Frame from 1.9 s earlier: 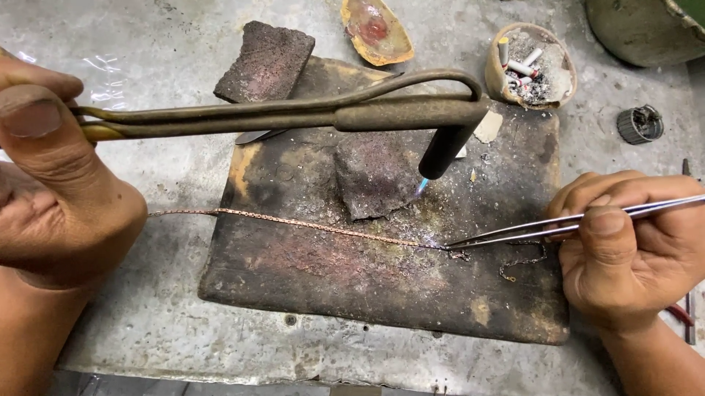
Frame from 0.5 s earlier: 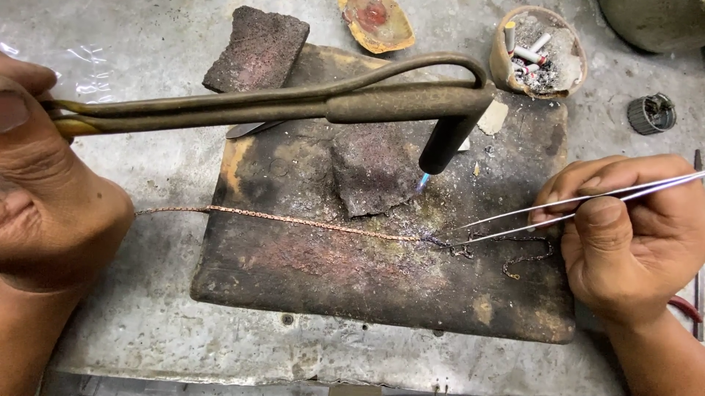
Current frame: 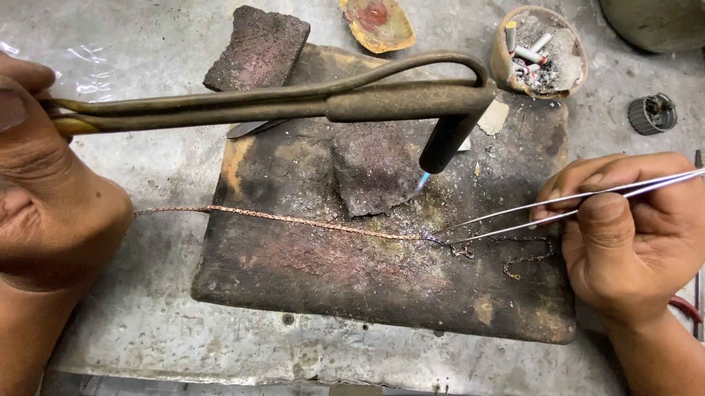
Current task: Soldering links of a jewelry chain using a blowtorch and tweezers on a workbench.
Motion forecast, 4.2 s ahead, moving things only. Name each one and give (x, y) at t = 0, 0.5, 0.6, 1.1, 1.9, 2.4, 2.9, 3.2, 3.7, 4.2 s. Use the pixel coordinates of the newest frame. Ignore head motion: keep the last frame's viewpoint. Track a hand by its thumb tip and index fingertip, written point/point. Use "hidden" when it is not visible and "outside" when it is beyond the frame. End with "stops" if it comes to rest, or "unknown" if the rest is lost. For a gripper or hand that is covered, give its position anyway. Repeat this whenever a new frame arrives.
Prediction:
brass blowtorch: hidden hidden (206, 106) (236, 127) (240, 127) (243, 128) (240, 127) (242, 129) (240, 124) (214, 74)
long steel tweezers: (573, 206) (568, 129) (567, 119) (527, 123) (518, 126) (518, 126) (518, 126) (521, 124) (520, 127) (516, 126)
right hand: (603, 197)/(607, 185) (601, 119)/(606, 104) (597, 105)/(589, 93) (556, 109)/(553, 100) (548, 115)/(546, 102) (549, 113)/(547, 103) (550, 113)/(545, 103) (560, 111)/(554, 100) (554, 112)/(549, 101) (547, 112)/(546, 102)

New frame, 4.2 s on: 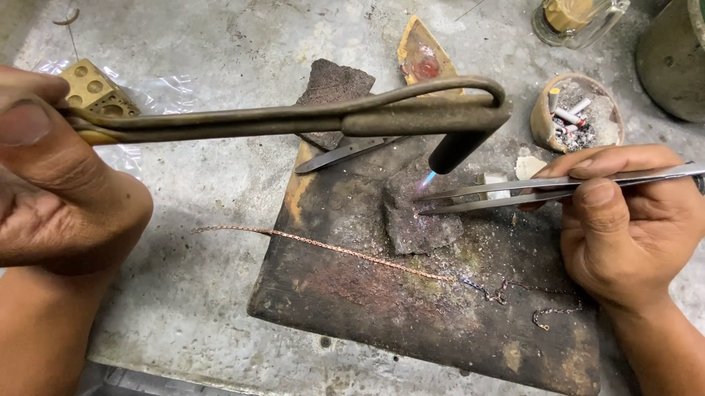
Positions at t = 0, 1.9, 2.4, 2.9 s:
brass blowtorch: (303, 121) hidden hidden (358, 234)
long steel tweezers: (562, 188) (665, 200) (672, 201) (606, 217)
right hand: (595, 182)/(591, 169) outside/(698, 193) outside (629, 197)/(605, 204)

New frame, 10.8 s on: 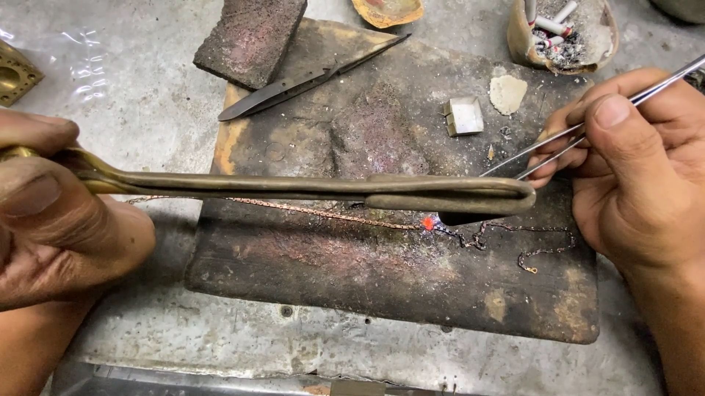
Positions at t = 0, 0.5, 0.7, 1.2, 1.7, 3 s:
brass blowtorch: (303, 188) (308, 166) (307, 166) (281, 106) (272, 73) (297, 200)
long steel tweezers: (576, 137) (576, 138) (576, 138) (656, 76) (638, 207) (597, 221)
thin copper-colored jewelry chain: (369, 222) (369, 222) (369, 222) (369, 222) (369, 222) (356, 217)
left hand: (16, 178)/(49, 186) (17, 145)/(70, 140) (16, 144)/(73, 145) outside/(17, 80) outside/(6, 45) (111, 157)/(113, 144)
right hand: (604, 104)/(582, 117) (604, 106)/(583, 115) (602, 105)/(581, 118) outside (634, 208)/(648, 189) (618, 221)/(641, 207)

